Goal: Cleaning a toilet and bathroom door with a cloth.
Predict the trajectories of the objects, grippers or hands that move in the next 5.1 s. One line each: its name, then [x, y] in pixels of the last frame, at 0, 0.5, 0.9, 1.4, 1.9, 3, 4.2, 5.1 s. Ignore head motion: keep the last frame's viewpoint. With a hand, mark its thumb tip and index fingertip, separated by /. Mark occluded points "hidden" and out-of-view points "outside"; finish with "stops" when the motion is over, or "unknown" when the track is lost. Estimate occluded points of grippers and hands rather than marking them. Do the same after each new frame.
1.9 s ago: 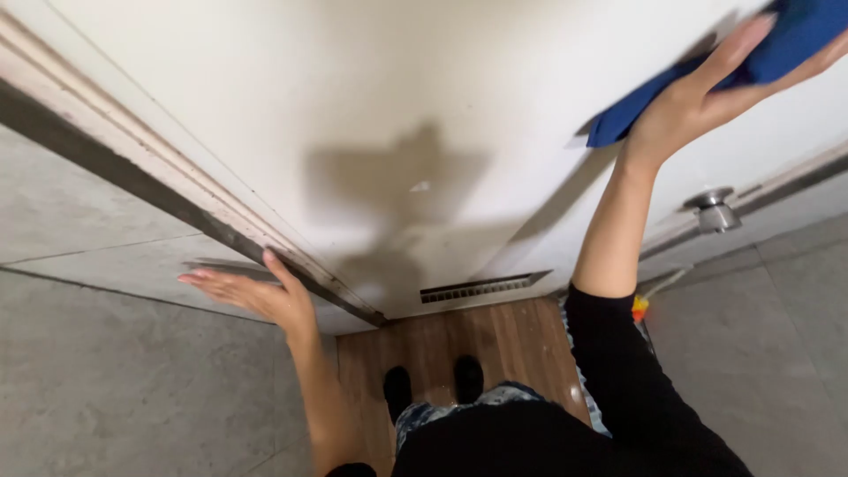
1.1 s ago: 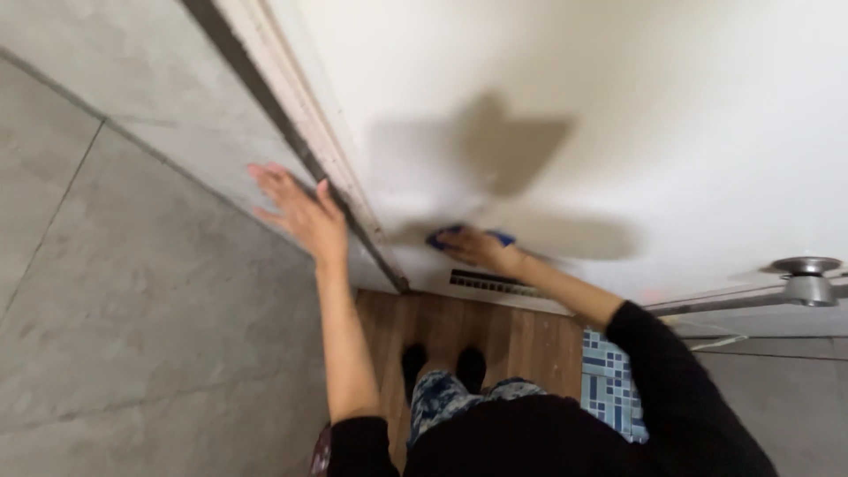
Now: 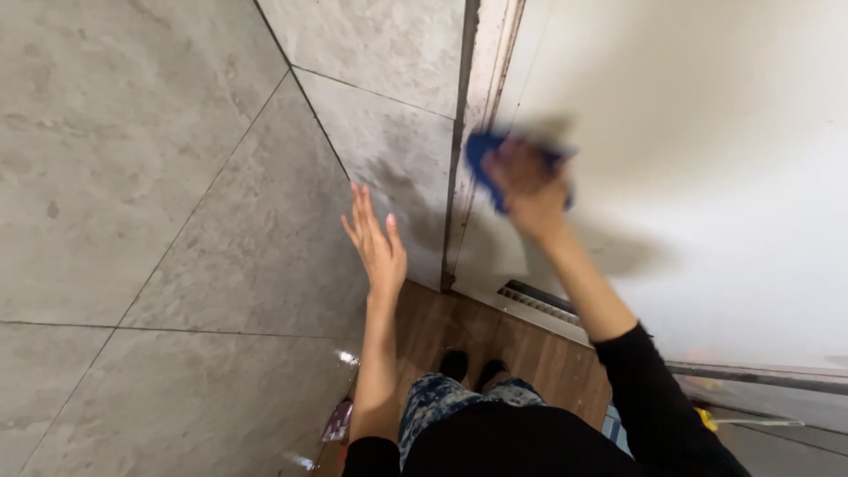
blue cleaning cloth: [510, 164] [428, 61] [386, 138] [344, 109] [546, 198] outside outside [793, 275]
left hand: [390, 215]/[364, 187] [381, 218]/[359, 192] [338, 248]/[313, 225] [338, 235]/[314, 211] [400, 208]/[385, 182] [560, 211]/[564, 176] [670, 224]/[659, 162] [679, 215]/[671, 162]
right hand: [506, 176]/[490, 159] [407, 92]/[382, 56] [387, 158]/[357, 137] [342, 114]/[318, 100] [556, 213]/[547, 202] outside outside unknown

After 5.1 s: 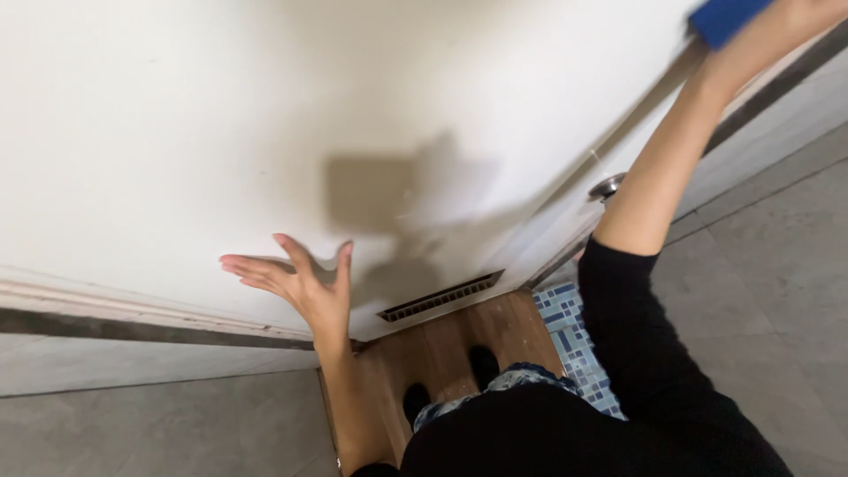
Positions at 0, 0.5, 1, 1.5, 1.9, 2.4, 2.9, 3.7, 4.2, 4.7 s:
blue cleaning cloth: [494, 203] [451, 244] [700, 75] [678, 130] [726, 59] [665, 160] hidden hidden [735, 130] [612, 81]
left hand: [353, 245]/[281, 234] [339, 247]/[274, 243] [428, 226]/[410, 224] [445, 203]/[430, 197] [441, 203]/[425, 194] [438, 217]/[409, 199] [451, 215]/[414, 193] [461, 194]/[412, 202] [531, 205]/[508, 192] [502, 223]/[472, 214]

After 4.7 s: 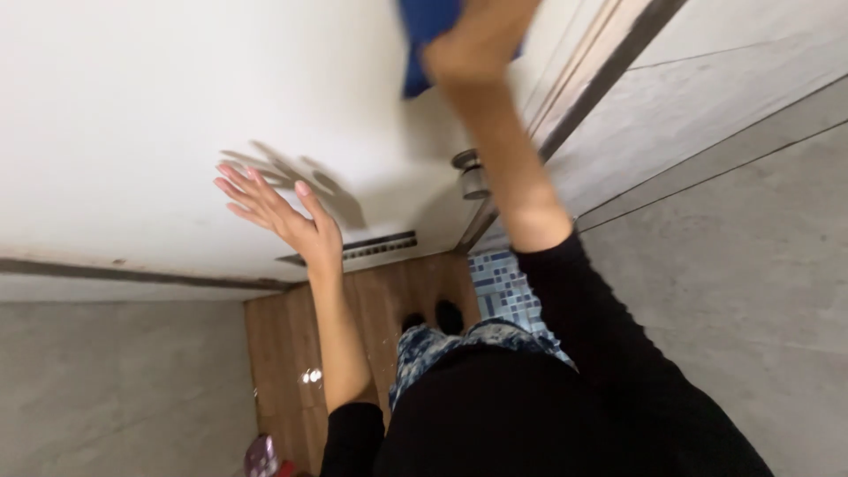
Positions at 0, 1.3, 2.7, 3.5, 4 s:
blue cleaning cloth: [437, 27] [416, 130] [504, 178] [494, 144] [476, 194]
left hand: [299, 182]/[247, 167] [297, 171]/[256, 146] [334, 151]/[306, 120] stops
right hand: [423, 24]/outside [389, 132]/[418, 114] [492, 190]/[497, 165] [486, 163]/[485, 135] [477, 194]/[488, 179]

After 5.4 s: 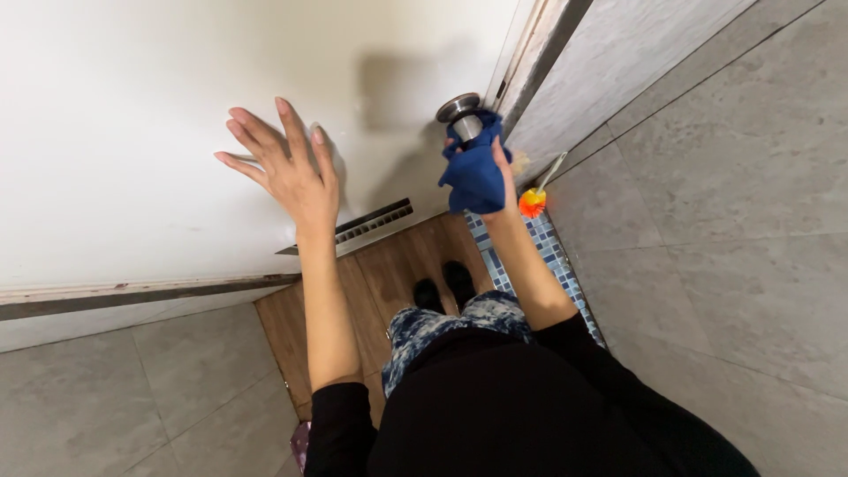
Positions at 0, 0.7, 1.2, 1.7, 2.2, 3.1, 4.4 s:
blue cleaning cloth: [473, 170] [459, 197] [304, 66] [372, 156] [325, 169] [464, 158] [473, 155]
left hand: [313, 128]/[280, 100] [310, 143]/[281, 112] [218, 204]/[157, 198] [208, 199]/[150, 183] [221, 200]/[166, 191] [315, 209]/[281, 193] [391, 177]/[374, 177]
right hand: [497, 133]/[462, 127] [456, 193]/[463, 184] [298, 84]/[282, 77] [383, 150]/[353, 156] [337, 170]/[308, 195] [475, 159]/[446, 162] [462, 160]/[468, 152]

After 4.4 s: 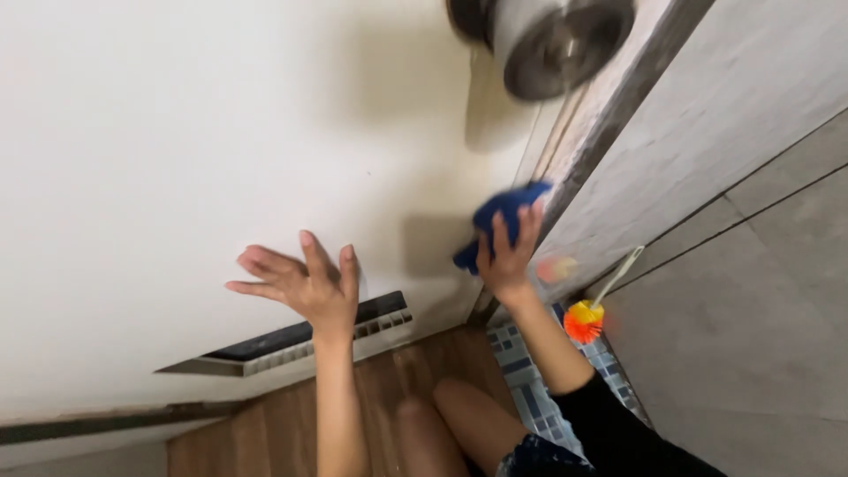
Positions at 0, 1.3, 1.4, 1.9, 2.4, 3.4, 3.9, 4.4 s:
blue cleaning cloth: [504, 223] [519, 151] [490, 217] [465, 175] [430, 300] [421, 270] [180, 363] [341, 268]
left hand: [349, 245]/[304, 236] [316, 262]/[297, 236] [317, 262]/[298, 236] [318, 267]/[296, 241] [263, 360]/[225, 361] outside outside outside
right hand: [484, 232]/[494, 215] [482, 151]/[523, 114] [459, 223]/[483, 202] [469, 142]/[503, 121] [431, 313]/[405, 320] [397, 292]/[391, 277] [210, 361]/[156, 392] [312, 269]/[315, 246]

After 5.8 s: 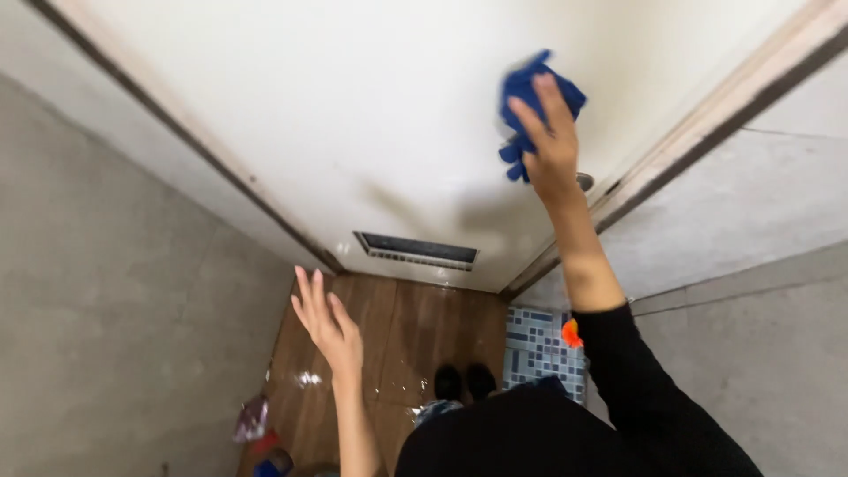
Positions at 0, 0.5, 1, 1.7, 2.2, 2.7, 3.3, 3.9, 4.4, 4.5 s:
blue cleaning cloth: [534, 106] [790, 149] outside outside [773, 222] [657, 237] [397, 458] outside outside outside
left hand: [331, 297]/[316, 273] [479, 244]/[480, 218] [639, 209]/[650, 179] [720, 175]/[709, 133] [693, 232]/[684, 188] [508, 387]/[484, 367] outside outside outside outside
right hand: [537, 129]/[522, 101] [759, 135]/[817, 114] unknown

